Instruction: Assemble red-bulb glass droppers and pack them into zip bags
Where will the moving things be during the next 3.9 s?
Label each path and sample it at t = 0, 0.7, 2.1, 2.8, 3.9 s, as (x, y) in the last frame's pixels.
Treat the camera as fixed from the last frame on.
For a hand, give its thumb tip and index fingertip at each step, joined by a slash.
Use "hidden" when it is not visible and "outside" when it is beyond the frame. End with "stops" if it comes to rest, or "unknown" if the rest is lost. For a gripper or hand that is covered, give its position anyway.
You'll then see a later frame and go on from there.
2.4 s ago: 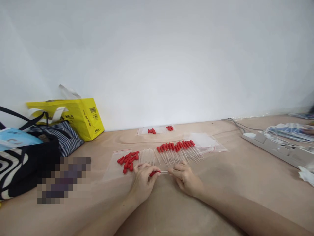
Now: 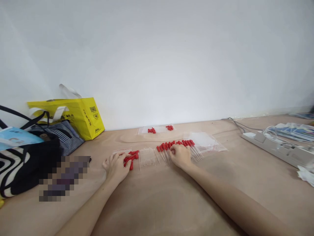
left hand: (128, 159)/(130, 157) (134, 157)/(133, 158) (156, 170)/(158, 170) (158, 171)/(159, 172) (160, 173)/(160, 174)
right hand: (170, 151)/(170, 152) (158, 151)/(160, 154) (172, 170)/(170, 172) (170, 173)/(167, 175) (169, 172)/(165, 174)

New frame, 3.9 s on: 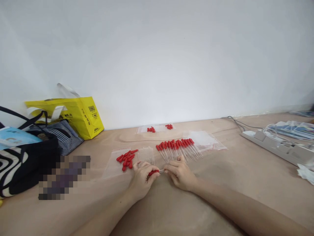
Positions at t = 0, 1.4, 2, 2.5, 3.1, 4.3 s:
red rubber bulb: (154, 172) (151, 169) (164, 144) hidden hidden hidden
clear glass dropper tube: (163, 170) (161, 170) (167, 152) hidden hidden hidden
red rubber bulb: hidden hidden hidden hidden (130, 160) (154, 168)
left hand: (159, 173)/(159, 174) (153, 170)/(153, 166) (134, 164)/(127, 162) (130, 158)/(129, 160) (135, 157)/(135, 159) (155, 171)/(156, 171)
right hand: (168, 171)/(164, 173) (168, 172)/(165, 172) (168, 153)/(167, 152) (154, 153)/(158, 154) (154, 153)/(156, 155) (170, 171)/(165, 173)

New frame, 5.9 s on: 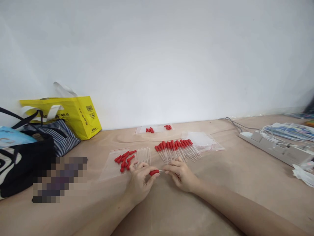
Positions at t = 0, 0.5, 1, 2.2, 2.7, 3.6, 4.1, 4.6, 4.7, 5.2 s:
red rubber bulb: (154, 172) (154, 173) (178, 142) hidden hidden hidden hidden hidden hidden hidden
clear glass dropper tube: (163, 171) (163, 172) (182, 151) hidden hidden hidden hidden hidden hidden hidden
left hand: (157, 174)/(158, 174) (157, 175)/(159, 177) (134, 163)/(134, 159) (124, 161)/(126, 158) (121, 163)/(122, 163) (158, 173)/(159, 174) (157, 173)/(158, 176) (159, 176)/(159, 179) (159, 176)/(159, 179) (159, 176)/(159, 176)
right hand: (168, 172)/(162, 173) (166, 173)/(163, 173) (182, 148)/(180, 147) (152, 155)/(153, 152) (150, 154)/(151, 152) (173, 170)/(167, 171) (172, 173)/(163, 173) (174, 175)/(166, 176) (174, 176)/(165, 176) (169, 173)/(163, 174)

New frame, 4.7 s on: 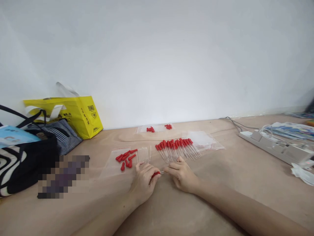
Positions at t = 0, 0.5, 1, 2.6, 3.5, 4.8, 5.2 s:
red rubber bulb: (156, 174) (155, 171) (154, 171) hidden (152, 149) stops
clear glass dropper tube: (164, 172) (164, 170) (162, 171) hidden (158, 157) stops
red rubber bulb: hidden hidden hidden hidden (154, 168) (155, 173) (155, 160)
clear glass dropper tube: hidden hidden hidden (149, 145) (165, 168) (163, 171) (163, 164)
left hand: (159, 174)/(159, 177) (160, 174)/(159, 174) (155, 171)/(156, 171) (135, 158)/(136, 158) (156, 169)/(157, 170) (159, 173)/(159, 176) (148, 163)/(149, 159)
right hand: (174, 174)/(165, 174) (169, 171)/(163, 172) (168, 172)/(163, 172) (153, 149)/(154, 149) (169, 170)/(163, 170) (167, 173)/(163, 174) (168, 167)/(162, 165)

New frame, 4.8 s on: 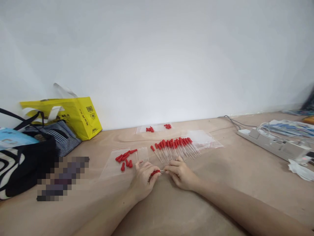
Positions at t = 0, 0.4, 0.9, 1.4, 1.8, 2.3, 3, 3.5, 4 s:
red rubber bulb: (155, 172) (155, 159) (156, 146) hidden hidden hidden hidden hidden hidden
clear glass dropper tube: (164, 170) (163, 163) hidden hidden hidden hidden hidden hidden hidden
red rubber bulb: (130, 164) hidden hidden hidden (129, 164) (153, 171) (157, 167) (156, 171) (156, 174)
clear glass dropper tube: hidden hidden hidden hidden hidden (169, 160) (166, 167) (164, 171) (164, 173)
left hand: (159, 172)/(160, 175) (148, 163)/(149, 159) (129, 162)/(128, 163) (133, 162)/(130, 163) (132, 160)/(133, 160) (152, 172)/(155, 172) (157, 169)/(160, 168) (158, 172)/(160, 174) (159, 174)/(160, 177)
right hand: (168, 172)/(163, 173) (168, 166)/(163, 165) (158, 152)/(159, 152) (150, 152)/(151, 153) (148, 152)/(150, 152) (173, 163)/(171, 165) (171, 171)/(167, 171) (171, 171)/(166, 172) (169, 171)/(166, 175)

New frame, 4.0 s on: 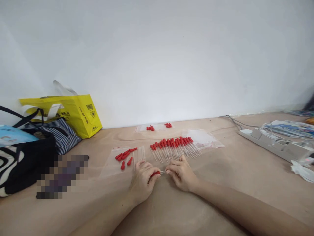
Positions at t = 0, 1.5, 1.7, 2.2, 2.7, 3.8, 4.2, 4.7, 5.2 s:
red rubber bulb: (156, 173) (155, 145) hidden hidden hidden hidden hidden hidden hidden
clear glass dropper tube: (164, 172) (158, 152) hidden hidden hidden hidden hidden hidden hidden
red rubber bulb: (130, 161) (130, 161) (134, 163) (144, 166) (156, 170) (155, 170) (155, 171) (156, 172) (153, 169)
clear glass dropper tube: hidden hidden hidden hidden (170, 156) (164, 170) (163, 170) stops
left hand: (159, 173)/(159, 176) (133, 164)/(129, 160) (131, 160)/(127, 161) (127, 159)/(127, 159) (155, 171)/(158, 171) (158, 171)/(158, 174) (158, 172)/(158, 175) (158, 172)/(158, 176) (154, 168)/(155, 169)
right hand: (168, 170)/(165, 174) (158, 152)/(158, 151) (156, 151)/(156, 152) (152, 151)/(151, 152) (176, 159)/(170, 158) (168, 170)/(164, 173) (166, 170)/(164, 174) (165, 171)/(163, 174) (166, 170)/(163, 171)

